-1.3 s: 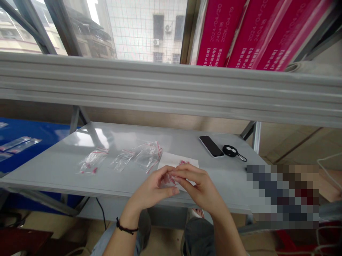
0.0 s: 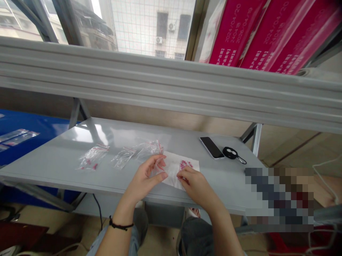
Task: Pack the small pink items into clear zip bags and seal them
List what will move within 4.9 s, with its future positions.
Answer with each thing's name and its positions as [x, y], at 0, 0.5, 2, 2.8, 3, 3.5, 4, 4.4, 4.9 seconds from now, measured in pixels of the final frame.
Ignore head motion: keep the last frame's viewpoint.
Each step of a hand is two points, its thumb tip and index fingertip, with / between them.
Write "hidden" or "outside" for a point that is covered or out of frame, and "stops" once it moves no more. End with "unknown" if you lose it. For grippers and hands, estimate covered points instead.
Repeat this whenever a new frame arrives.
clear zip bag with red seal: [158, 168] [161, 171] [173, 175] [175, 181] [175, 184] [145, 172] [104, 157] stops
clear zip bag with red seal: [124, 157] [124, 157] [124, 157] [124, 157] [124, 157] [124, 157] [124, 157] [124, 157] [130, 153]
left hand: [167, 173]/[166, 159] [171, 179]/[170, 163] [169, 164]/[170, 167] [171, 171]/[172, 176] [170, 172]/[169, 178] [134, 162]/[132, 168] [105, 142]/[105, 140] [133, 151]/[126, 143] [129, 156]/[125, 151]
right hand: [181, 178]/[177, 181] [182, 174]/[178, 177] [180, 172]/[183, 169] [175, 174]/[175, 178] [174, 174]/[173, 180] [189, 168]/[189, 175] [204, 162]/[201, 168] [201, 165]/[198, 166] [190, 174]/[181, 173]

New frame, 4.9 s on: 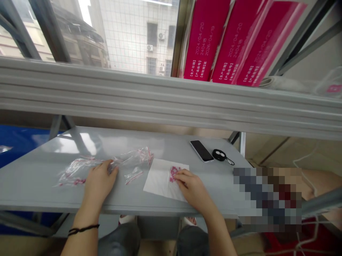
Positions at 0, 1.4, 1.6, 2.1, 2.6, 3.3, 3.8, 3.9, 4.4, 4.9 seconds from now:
clear zip bag with red seal: [114, 164] [104, 164] [126, 169] [169, 181] [167, 181] [153, 190] [152, 199] [152, 199] [147, 186] [148, 186]
left hand: [116, 166]/[112, 161] [109, 162]/[108, 162] [127, 166]/[127, 165] [161, 181]/[160, 184] [158, 178]/[157, 182] [159, 197]/[159, 180] [164, 208]/[166, 200] [164, 210]/[167, 199] [156, 192]/[159, 179] [159, 194]/[160, 185]
right hand: [180, 180]/[171, 181] [183, 180]/[177, 181] [184, 175]/[179, 176] [185, 176]/[178, 171] [173, 181]/[173, 179] [166, 193]/[161, 198] [165, 207]/[166, 216] [164, 207]/[165, 217] [183, 180]/[179, 178] [177, 182]/[171, 184]

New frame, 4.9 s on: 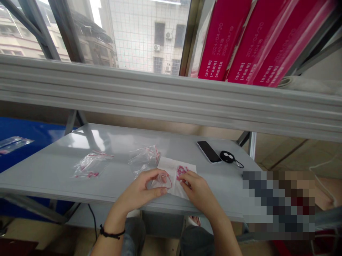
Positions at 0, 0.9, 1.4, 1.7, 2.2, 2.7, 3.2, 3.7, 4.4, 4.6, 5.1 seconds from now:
clear zip bag with red seal: [162, 181] [161, 181] [161, 181] [161, 184] [164, 189] [165, 187] [161, 178] [159, 177] [159, 176] [160, 176] [161, 179]
small pink item: hidden [179, 182] [179, 182] [181, 178] [169, 185] [172, 183] hidden hidden hidden hidden hidden
left hand: [167, 191]/[168, 182] [167, 190]/[168, 181] [167, 189]/[168, 180] [168, 196]/[170, 180] [173, 200]/[175, 187] [175, 198]/[176, 188] [166, 185]/[165, 172] [164, 182]/[164, 171] [164, 181]/[164, 171] [164, 182]/[165, 171] [166, 185]/[167, 173]
right hand: [184, 181]/[178, 183] [184, 183]/[180, 186] [184, 183]/[178, 186] [184, 180]/[181, 181] [174, 187]/[166, 187] [177, 184]/[168, 181] [180, 183]/[176, 185] [190, 176]/[186, 178] [187, 177]/[182, 179] [186, 176]/[182, 179] [185, 175]/[183, 177]

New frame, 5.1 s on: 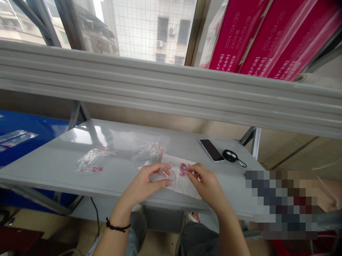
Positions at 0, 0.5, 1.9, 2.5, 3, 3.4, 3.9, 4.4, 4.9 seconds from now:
clear zip bag with red seal: [165, 175] [168, 180] [171, 182] [171, 186] [172, 186] [171, 189] [174, 186] [150, 177] [101, 161]
small pink item: [186, 170] [174, 176] hidden hidden hidden hidden hidden hidden hidden
left hand: [170, 182]/[171, 170] [181, 189]/[182, 179] [173, 173]/[173, 178] [172, 174]/[170, 182] [172, 174]/[169, 181] [175, 175]/[171, 184] [175, 176]/[172, 184] [141, 166]/[142, 173] [109, 142]/[108, 138]
right hand: [188, 172]/[186, 174] [177, 179]/[170, 179] [177, 176]/[175, 182] [176, 177]/[177, 184] [179, 179]/[181, 186] [179, 181]/[180, 188] [182, 179]/[184, 186] [195, 174]/[199, 185] [209, 167]/[203, 168]

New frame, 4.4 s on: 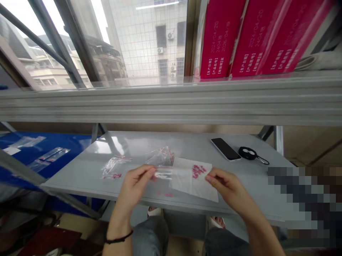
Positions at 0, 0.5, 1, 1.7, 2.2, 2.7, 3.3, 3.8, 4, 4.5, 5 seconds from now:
clear zip bag with red seal: [163, 181] [119, 169] stops
clear zip bag with red seal: hidden hidden [164, 154] [167, 151] [179, 164] [182, 165] [181, 163] [172, 156] [176, 159] [194, 174] [189, 179]
left hand: [152, 171]/[154, 177] [123, 151]/[123, 148] [164, 156]/[157, 146] [172, 155]/[166, 137] [180, 171]/[181, 157] [181, 167]/[181, 164] [178, 164]/[178, 166] [172, 157]/[174, 160] [179, 162]/[181, 165] [193, 176]/[196, 183] [192, 184]/[192, 179]
right hand: [206, 176]/[212, 187] [221, 168]/[216, 169] [217, 170]/[213, 172] [211, 170]/[208, 168] [202, 169]/[199, 162] [204, 169]/[200, 167] [211, 166]/[205, 162] [231, 158]/[229, 152] [210, 170]/[207, 165] [196, 171]/[195, 170] [194, 179]/[185, 180]

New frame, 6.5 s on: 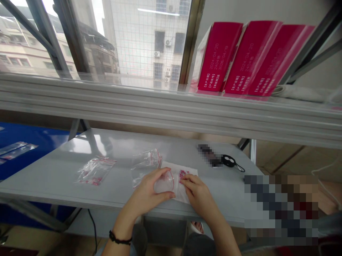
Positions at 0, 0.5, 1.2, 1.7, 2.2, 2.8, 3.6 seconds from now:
clear zip bag with red seal: [165, 182] [164, 182] [166, 184] [168, 185] [169, 185] [173, 186] [173, 182]
left hand: [173, 195]/[171, 170] [171, 193]/[170, 171] [174, 195]/[173, 172] [175, 196]/[175, 174] [176, 197]/[175, 174] [183, 198]/[184, 178] [180, 186]/[177, 169]
right hand: [189, 186]/[178, 183] [191, 188]/[181, 185] [187, 185]/[180, 184] [187, 184]/[181, 184] [189, 181]/[184, 183] [181, 182]/[175, 182] [182, 183]/[177, 180]

